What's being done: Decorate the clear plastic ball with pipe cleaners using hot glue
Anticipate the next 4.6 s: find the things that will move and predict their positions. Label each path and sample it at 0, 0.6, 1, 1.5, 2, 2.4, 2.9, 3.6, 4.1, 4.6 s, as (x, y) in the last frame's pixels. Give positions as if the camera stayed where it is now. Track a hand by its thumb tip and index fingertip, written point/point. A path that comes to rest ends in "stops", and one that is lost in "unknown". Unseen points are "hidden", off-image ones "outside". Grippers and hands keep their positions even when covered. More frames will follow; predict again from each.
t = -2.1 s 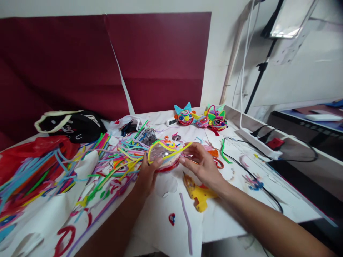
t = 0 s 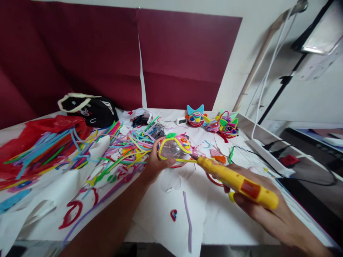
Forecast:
yellow hot glue gun: (238, 184) (217, 185) (216, 186) (216, 186) (219, 184) (214, 187) (219, 184) (222, 181) stops
left hand: (174, 160)/(164, 139) (180, 167)/(168, 138) (181, 167)/(168, 138) (180, 167)/(167, 139) (178, 166)/(166, 139) (179, 166)/(166, 139) (178, 165)/(166, 139) stops
right hand: (233, 193)/(218, 174) (223, 196)/(211, 192) (220, 196)/(211, 191) (217, 194)/(212, 190) (222, 195)/(219, 195) (217, 196)/(214, 196) (221, 194)/(220, 198) (223, 190)/(221, 192) stops

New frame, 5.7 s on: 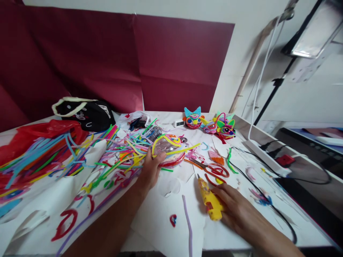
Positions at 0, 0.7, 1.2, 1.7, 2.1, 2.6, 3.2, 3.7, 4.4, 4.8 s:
clear plastic ball decorated with pipe cleaners: (168, 151) (173, 155) (174, 156) (175, 156) (175, 156) (177, 155) (174, 154) (175, 156) stops
yellow pipe cleaner: (177, 151) (183, 158) (184, 158) (184, 159) (184, 160) (184, 162) (183, 162) (182, 163) (184, 163) (182, 161)
left hand: (166, 152)/(161, 142) (173, 158)/(165, 147) (174, 159)/(165, 148) (175, 159)/(167, 148) (175, 163)/(164, 146) (178, 165)/(165, 145) (178, 164)/(163, 143) (182, 165)/(167, 149) (183, 165)/(166, 149) (179, 161)/(170, 148)
right hand: (220, 207)/(208, 193) (187, 161)/(189, 156) (189, 159)/(190, 157) (188, 156)/(190, 156) (188, 157)/(192, 157) (192, 157)/(196, 157) (190, 159)/(196, 158) (187, 162)/(193, 162) (187, 164)/(191, 164) (188, 168)/(190, 160)

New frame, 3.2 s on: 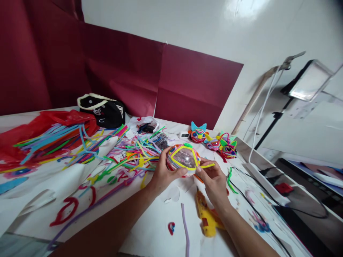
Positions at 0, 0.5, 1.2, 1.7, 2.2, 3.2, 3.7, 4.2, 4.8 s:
clear plastic ball decorated with pipe cleaners: (183, 160) (183, 162) (183, 163) (184, 163) (183, 162) (178, 162) (177, 163) stops
red-handled scissors: (232, 182) (232, 182) (232, 182) (232, 182) (232, 182) (232, 182) (232, 182) (220, 178) (212, 175)
yellow pipe cleaner: (190, 168) (189, 170) (190, 171) (189, 168) (185, 159) (171, 170) (167, 165) (164, 161) (165, 164)
left hand: (185, 170)/(173, 148) (190, 171)/(175, 155) (189, 172)/(173, 155) (186, 167)/(177, 155) (183, 161)/(180, 152) (172, 168)/(173, 145) unknown
right hand: (197, 167)/(202, 167) (195, 169)/(200, 171) (194, 172)/(198, 172) (194, 175)/(197, 168) (202, 170)/(199, 169) (224, 222)/(214, 216) (225, 222)/(213, 210) unknown

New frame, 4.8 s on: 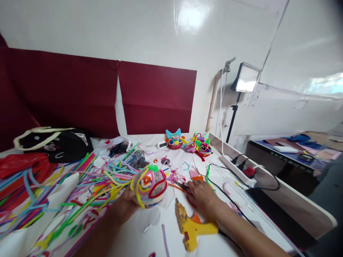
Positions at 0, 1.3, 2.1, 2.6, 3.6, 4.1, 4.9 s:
clear plastic ball decorated with pipe cleaners: (150, 186) (149, 181) (158, 187) (159, 189) (160, 194) (159, 194) (159, 197)
red-handled scissors: (184, 188) (190, 180) (174, 192) (172, 194) (170, 195) (170, 196) (168, 193)
yellow pipe cleaner: (137, 191) (138, 182) (157, 181) (160, 185) (162, 186) (161, 186) (163, 188)
left hand: (138, 191)/(145, 179) (137, 184)/(144, 170) (152, 183)/(157, 176) (155, 186)/(160, 175) (157, 188)/(161, 180) (156, 187)/(161, 180) (159, 189)/(159, 183)
right hand: (189, 193)/(188, 188) (195, 186)/(192, 174) (185, 203)/(178, 188) (187, 201)/(179, 187) (188, 201)/(181, 187) (189, 200)/(181, 187) (194, 192)/(180, 181)

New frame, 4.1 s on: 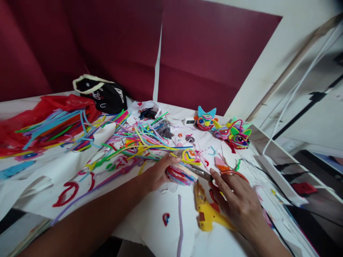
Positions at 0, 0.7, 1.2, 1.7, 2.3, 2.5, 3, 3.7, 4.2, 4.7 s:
clear plastic ball decorated with pipe cleaners: (182, 166) (182, 169) (178, 155) (180, 150) (181, 155) (181, 156) (181, 157) (178, 154) (179, 158) (180, 160)
red-handled scissors: (208, 177) (216, 173) (211, 172) (200, 158) (204, 156) (204, 157) (202, 159) (208, 163) (202, 171) (203, 172)
yellow pipe cleaner: (185, 159) (187, 162) (178, 147) (178, 148) (180, 153) (180, 154) (179, 155) (177, 149) (180, 152) (181, 154)
left hand: (182, 159)/(186, 154) (185, 162)/(183, 155) (173, 148)/(179, 144) (175, 150)/(175, 137) (179, 157)/(173, 145) (180, 158)/(173, 145) (181, 159)/(174, 145) (178, 154)/(175, 141) (179, 156)/(177, 144) (180, 158)/(179, 145)
right hand: (214, 185)/(211, 170) (226, 181)/(216, 164) (207, 180)/(207, 168) (190, 161)/(196, 154) (196, 159)/(199, 153) (196, 159)/(198, 155) (195, 162)/(196, 156) (206, 171)/(206, 162) (206, 180)/(201, 168) (209, 181)/(204, 169)

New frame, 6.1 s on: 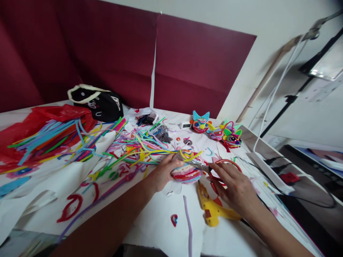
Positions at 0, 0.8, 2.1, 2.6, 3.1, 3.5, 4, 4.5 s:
clear plastic ball decorated with pipe cleaners: (186, 166) (186, 167) (186, 168) (186, 165) (185, 163) (186, 164) (184, 160) (183, 156)
red-handled scissors: (206, 168) (205, 169) (204, 169) (221, 163) (229, 175) (240, 182) stops
yellow pipe cleaner: (187, 158) (187, 160) (186, 159) (186, 160) (179, 167) (182, 170) (181, 166) (180, 159)
left hand: (186, 163)/(184, 152) (186, 165)/(186, 156) (185, 166)/(185, 156) (185, 166)/(184, 153) (188, 170)/(181, 149) (188, 173)/(182, 148) (190, 171)/(179, 145) (187, 162)/(178, 145)
right hand: (212, 177)/(207, 165) (211, 176)/(205, 166) (203, 175)/(204, 168) (213, 168)/(217, 171) (230, 180)/(224, 170) (195, 175)/(197, 158) (192, 168)/(195, 155) (192, 165)/(196, 153)

